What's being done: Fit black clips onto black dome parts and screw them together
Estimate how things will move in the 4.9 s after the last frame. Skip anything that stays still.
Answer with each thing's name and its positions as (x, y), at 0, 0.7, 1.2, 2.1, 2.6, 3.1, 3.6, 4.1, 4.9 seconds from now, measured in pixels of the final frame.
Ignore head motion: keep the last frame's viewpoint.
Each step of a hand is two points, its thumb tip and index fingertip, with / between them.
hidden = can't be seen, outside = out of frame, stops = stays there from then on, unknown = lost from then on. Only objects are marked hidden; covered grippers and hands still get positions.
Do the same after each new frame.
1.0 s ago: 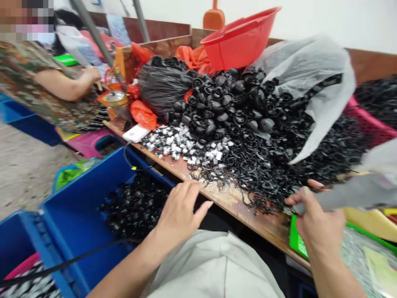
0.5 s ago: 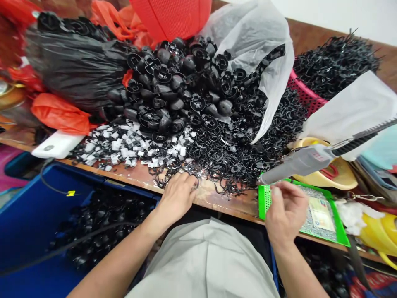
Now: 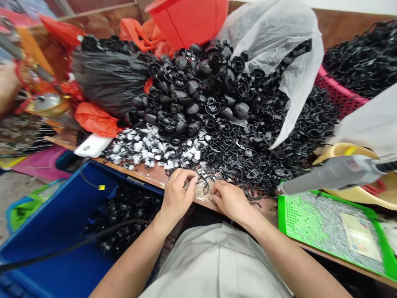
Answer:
black plastic dome: hidden hidden hidden hidden hidden hidden hidden (225, 134) (235, 201)
small white gearbox: hidden (155, 159) (185, 168) (237, 200) (237, 192) (236, 189) (224, 184) (219, 134) (234, 198)
curved black clip: (210, 191) (223, 192) (223, 180) (239, 204) (242, 193) (240, 191) (227, 185) (222, 133) (236, 197)
left hand: (194, 180)/(195, 176) (158, 160)/(159, 155) (182, 171)/(181, 168) (238, 208)/(236, 200) (237, 199)/(240, 189) (241, 195)/(240, 187) (230, 190)/(230, 183) (208, 167)/(207, 161) (234, 196)/(239, 190)
right hand: (213, 196)/(213, 197) (228, 200)/(224, 196) (231, 185)/(226, 181) (245, 196)/(240, 193) (248, 195)/(247, 199) (244, 192)/(240, 187) (231, 182)/(228, 184) (217, 142)/(218, 132) (236, 213)/(237, 198)

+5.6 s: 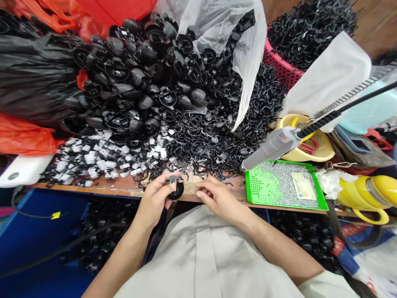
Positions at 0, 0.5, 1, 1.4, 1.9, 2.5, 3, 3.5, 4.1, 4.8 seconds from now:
black plastic dome: (176, 190) (187, 207) (184, 180) (172, 183) (184, 189) (187, 195) (189, 196) (203, 209) (172, 186) (185, 196)
small white gearbox: (172, 180) (177, 177) (182, 175) (168, 176) (182, 184) (182, 188) (186, 186) (202, 198) (168, 179) (183, 185)
thin black clip: hidden hidden hidden hidden hidden hidden hidden hidden (197, 171) (213, 149)
left hand: (181, 186)/(184, 178) (191, 201)/(198, 193) (185, 180)/(183, 172) (174, 181)/(169, 174) (188, 190)/(186, 181) (190, 191)/(186, 186) (192, 191)/(188, 185) (206, 203)/(204, 196) (174, 182)/(169, 176) (187, 189)/(184, 183)
right hand: (200, 195)/(194, 186) (195, 207)/(183, 197) (199, 187)/(197, 187) (195, 184)/(194, 184) (195, 197)/(189, 196) (201, 193)/(200, 193) (212, 170)/(203, 169) (211, 170)/(203, 168) (205, 172)/(199, 170) (214, 153)/(214, 150)

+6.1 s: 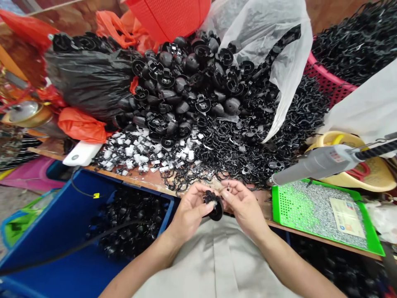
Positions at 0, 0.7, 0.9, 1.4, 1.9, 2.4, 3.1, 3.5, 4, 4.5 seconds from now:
black plastic dome: (214, 208) (213, 189) (225, 200) (223, 211) (166, 215) (185, 206) (218, 199) (218, 200) (218, 191) (210, 198)
small white gearbox: (210, 199) hidden hidden hidden (164, 211) (184, 202) (218, 196) (218, 197) (216, 188) (209, 196)
thin black clip: (226, 188) (223, 178) (223, 180) (219, 196) (152, 204) (175, 191) (208, 184) (209, 184) (206, 179) (202, 182)
thin black clip: hidden hidden hidden hidden hidden (205, 177) (223, 182) (224, 181) (226, 182) (215, 188)
left hand: (215, 206)/(211, 195) (218, 188)/(211, 180) (230, 198)/(225, 191) (228, 209)/(223, 202) (161, 206)/(163, 199) (182, 193)/(184, 190) (216, 186)/(219, 186) (218, 187)/(219, 189) (216, 181)/(213, 181) (211, 183)/(211, 186)
right hand: (225, 191)/(223, 185) (228, 183)/(228, 185) (229, 186)/(233, 194) (229, 195)/(236, 206) (188, 222)/(188, 223) (210, 177)/(204, 178) (230, 189)/(228, 182) (230, 190)/(226, 179) (240, 189)/(237, 190) (234, 192)/(229, 185)

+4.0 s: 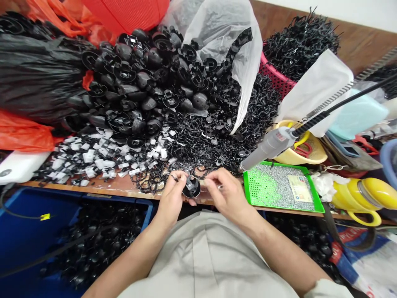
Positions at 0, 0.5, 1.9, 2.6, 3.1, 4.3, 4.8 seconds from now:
black plastic dome: (191, 187) (184, 196) (175, 195) (181, 198) (182, 195) (189, 198) (189, 196)
small white gearbox: (190, 185) (183, 193) (175, 193) (180, 197) (181, 193) hidden hidden
thin black clip: (179, 177) (175, 181) (166, 182) (172, 183) (173, 180) hidden hidden
thin black clip: (198, 176) (189, 184) (179, 183) (184, 186) (185, 182) hidden hidden
small black cover clip: hidden hidden (210, 176) (205, 170) (208, 174) (187, 193) (188, 193)
left hand: (188, 177)/(187, 177) (184, 180)/(185, 184) (174, 180)/(176, 184) (181, 183)/(182, 188) (180, 181)/(181, 185) (193, 195)/(193, 184) (194, 202)/(188, 176)
right hand: (210, 181)/(209, 183) (207, 185)/(202, 180) (217, 179)/(213, 179) (209, 171)/(207, 167) (205, 175)/(209, 167) (193, 208)/(185, 181) (200, 203)/(197, 193)

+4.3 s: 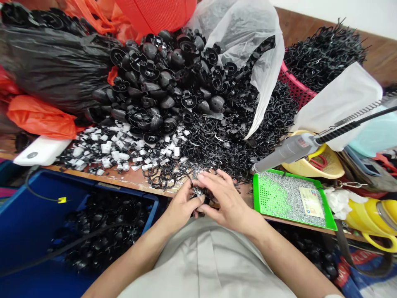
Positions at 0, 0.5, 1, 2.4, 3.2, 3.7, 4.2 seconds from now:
grey electric screwdriver: (287, 151) (287, 151) (287, 151) (326, 147) (333, 164) (382, 178) (336, 179)
black plastic dome: (201, 197) (202, 195) (205, 199) (252, 193) (256, 193) (253, 193) (252, 194)
small black cover clip: (200, 192) (201, 192) (204, 194) hidden hidden (248, 187) (247, 188)
left hand: (205, 195)/(204, 184) (206, 202)/(201, 175) (209, 204)/(210, 189) (258, 190)/(248, 185) (263, 190)/(251, 185) stops
right hand: (204, 208)/(201, 180) (213, 203)/(211, 194) (210, 196)/(206, 191) (283, 166)/(288, 149) (289, 165)/(291, 161) (308, 179)/(306, 166) (277, 181)/(277, 176)

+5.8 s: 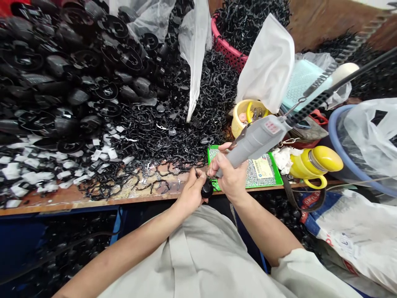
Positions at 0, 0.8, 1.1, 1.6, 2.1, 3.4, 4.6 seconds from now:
grey electric screwdriver: (254, 143) (256, 140) (257, 142) (263, 143) (273, 137) (288, 142) (222, 146)
black plastic dome: (207, 190) (208, 187) (207, 188) (207, 190) (206, 190) (201, 181) (96, 288)
left hand: (208, 174)/(204, 178) (209, 175)/(204, 177) (209, 174)/(204, 177) (208, 176)/(205, 179) (208, 175)/(204, 179) (211, 184)/(201, 176) (103, 292)/(114, 269)
right hand: (220, 154)/(223, 149) (229, 150)/(234, 142) (230, 151)/(234, 142) (226, 155)/(228, 148) (237, 149)/(238, 138) (243, 150)/(244, 140) (195, 161)/(209, 144)

